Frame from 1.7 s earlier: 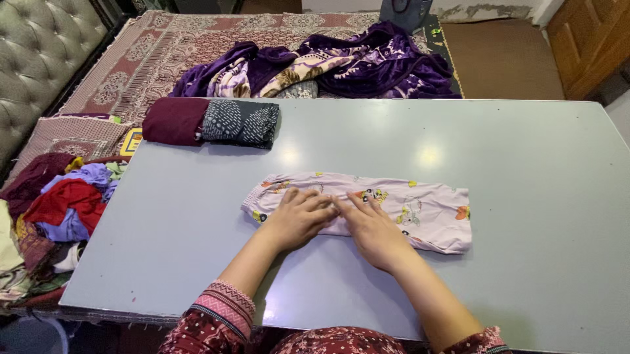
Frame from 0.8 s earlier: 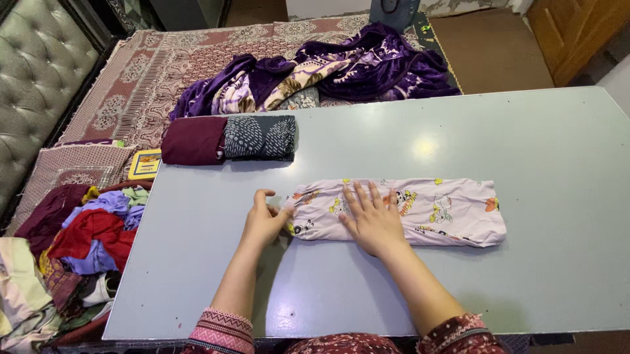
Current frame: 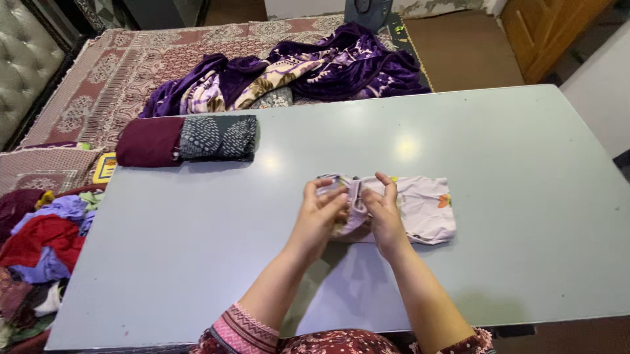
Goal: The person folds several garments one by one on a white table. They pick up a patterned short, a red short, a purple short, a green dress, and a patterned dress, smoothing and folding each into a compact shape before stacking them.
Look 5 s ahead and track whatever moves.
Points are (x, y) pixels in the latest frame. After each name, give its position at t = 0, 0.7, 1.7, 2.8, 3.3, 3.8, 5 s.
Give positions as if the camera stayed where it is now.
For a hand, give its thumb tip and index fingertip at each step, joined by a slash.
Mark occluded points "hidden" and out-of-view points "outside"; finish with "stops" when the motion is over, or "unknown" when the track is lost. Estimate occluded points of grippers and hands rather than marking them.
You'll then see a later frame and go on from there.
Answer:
pale pink patterned shorts: (386, 209) (389, 211) (395, 195) (395, 207) (397, 203) (384, 197) (286, 125)
left hand: (342, 197)/(332, 182) (341, 225)/(320, 196) (389, 192)/(373, 169) (389, 217)/(386, 203) (421, 248)/(414, 221) (381, 228)/(376, 197) (234, 222)/(206, 203)
right hand: (368, 191)/(376, 175) (343, 215)/(340, 184) (411, 189)/(405, 169) (403, 208)/(408, 174) (414, 182)/(417, 161) (398, 207)/(420, 170) (293, 126)/(312, 99)

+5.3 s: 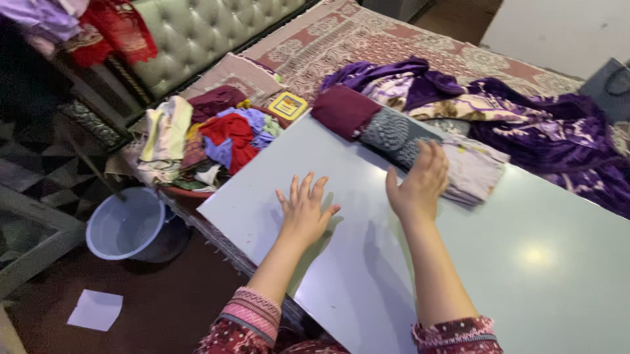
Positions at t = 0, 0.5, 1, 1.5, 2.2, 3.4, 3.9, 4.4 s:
red pants: (232, 136) (232, 136) (242, 137) (212, 114) (451, 270) (493, 321) (421, 269) (419, 248)
left hand: (337, 208)/(322, 178) (225, 155)/(208, 131) (186, 157)/(168, 136) (207, 143)/(189, 112) (407, 277)/(424, 239) (401, 260)/(390, 210) (341, 201)/(344, 182) (356, 194)/(340, 180)
right hand: (390, 170)/(421, 143) (248, 148)/(256, 120) (253, 165)/(273, 134) (244, 136)/(242, 95) (494, 247)/(552, 230) (568, 325)/(582, 281) (587, 334)/(615, 308) (538, 294)/(589, 289)

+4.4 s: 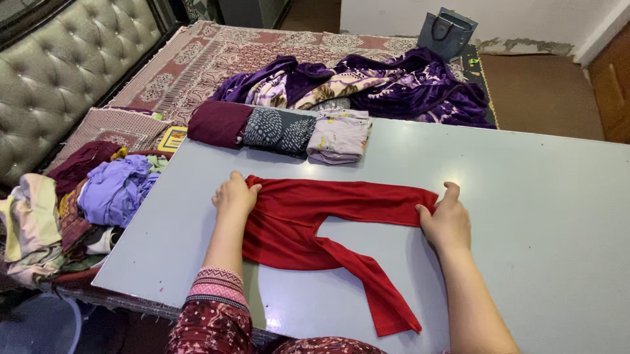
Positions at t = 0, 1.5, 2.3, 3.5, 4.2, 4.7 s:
left hand: (257, 189)/(238, 182) (328, 232)/(328, 228) (319, 229)/(317, 200) (304, 177)/(307, 171) (301, 190)/(281, 166) (289, 208)/(279, 194)
right hand: (421, 207)/(450, 186) (457, 229)/(452, 208) (399, 232)/(417, 191) (333, 213)/(337, 178) (421, 229)/(429, 198) (388, 227)/(396, 208)

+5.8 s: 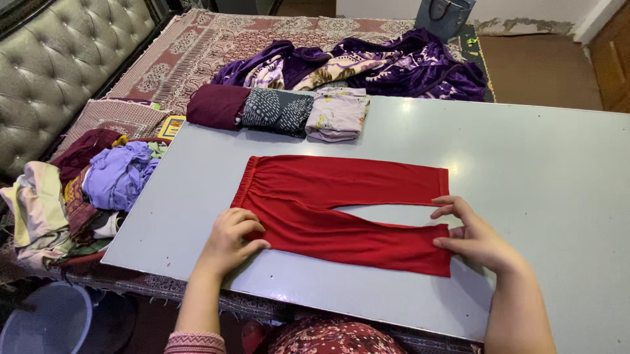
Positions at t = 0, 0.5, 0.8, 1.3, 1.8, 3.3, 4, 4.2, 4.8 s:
red pants: (333, 208) (331, 205) (338, 195) (339, 172) (343, 171) (349, 179) stops
left hand: (267, 245)/(259, 232) (242, 231)/(243, 225) (237, 192)/(243, 187) (268, 147)/(259, 131) (297, 163)/(285, 142) (321, 212)/(331, 193) (313, 203)/(286, 164) (325, 216)/(320, 197) (347, 216)/(348, 208)
right hand: (435, 243)/(434, 205) (454, 246)/(431, 228) (447, 219)/(440, 193) (435, 174)/(451, 151) (441, 154)/(461, 141) (441, 192)/(443, 171) (394, 195)/(400, 158) (388, 185)/(385, 164) (376, 212)/(371, 163)

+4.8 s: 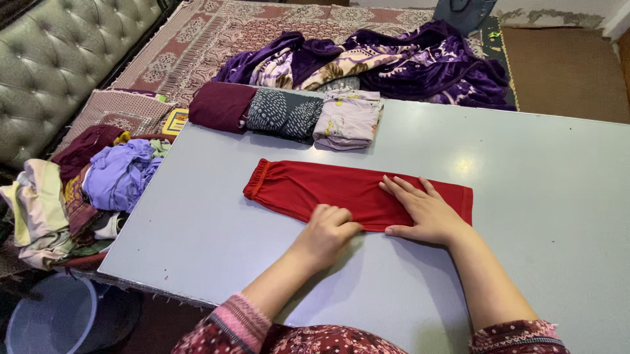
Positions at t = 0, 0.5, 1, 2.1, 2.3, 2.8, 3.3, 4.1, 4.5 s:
red pants: (356, 197) (357, 196) (357, 197) (358, 204) (357, 202) (358, 202) (356, 201) (378, 202) (384, 201)
left hand: (354, 240)/(355, 231) (359, 226)/(360, 225) (361, 234)/(360, 228) (317, 214)/(299, 206) (341, 217)/(334, 189) (294, 219)/(277, 185) (266, 183)/(229, 169) (327, 187)/(327, 184) (370, 216)/(375, 199)
right hand: (385, 234)/(382, 180) (384, 236)/(382, 180) (391, 237)/(389, 185) (386, 210)/(390, 187) (354, 210)/(348, 184) (413, 221)/(418, 186) (363, 215)/(364, 183) (401, 183)/(411, 163) (404, 185)/(415, 167)

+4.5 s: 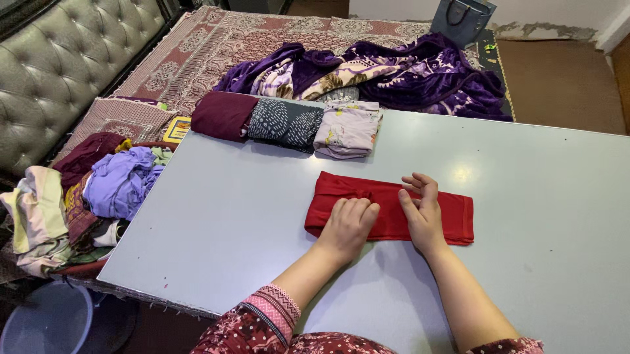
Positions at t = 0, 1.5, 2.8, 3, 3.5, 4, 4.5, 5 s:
red pants: (384, 208) (390, 213) (420, 213) (416, 214) (374, 207) (407, 213) (401, 221) (382, 212)
left hand: (370, 223)/(375, 206) (317, 218)/(298, 195) (404, 231)/(399, 198) (387, 217)/(365, 191) (359, 209)/(339, 184) (417, 247)/(399, 204) (386, 224)/(360, 189) (369, 201)/(368, 164)
right hand: (403, 193)/(414, 175) (343, 198)/(334, 178) (441, 206)/(449, 170) (416, 216)/(412, 177) (383, 211)/(403, 174) (419, 208)/(450, 173) (418, 222)/(437, 172) (394, 201)/(382, 159)

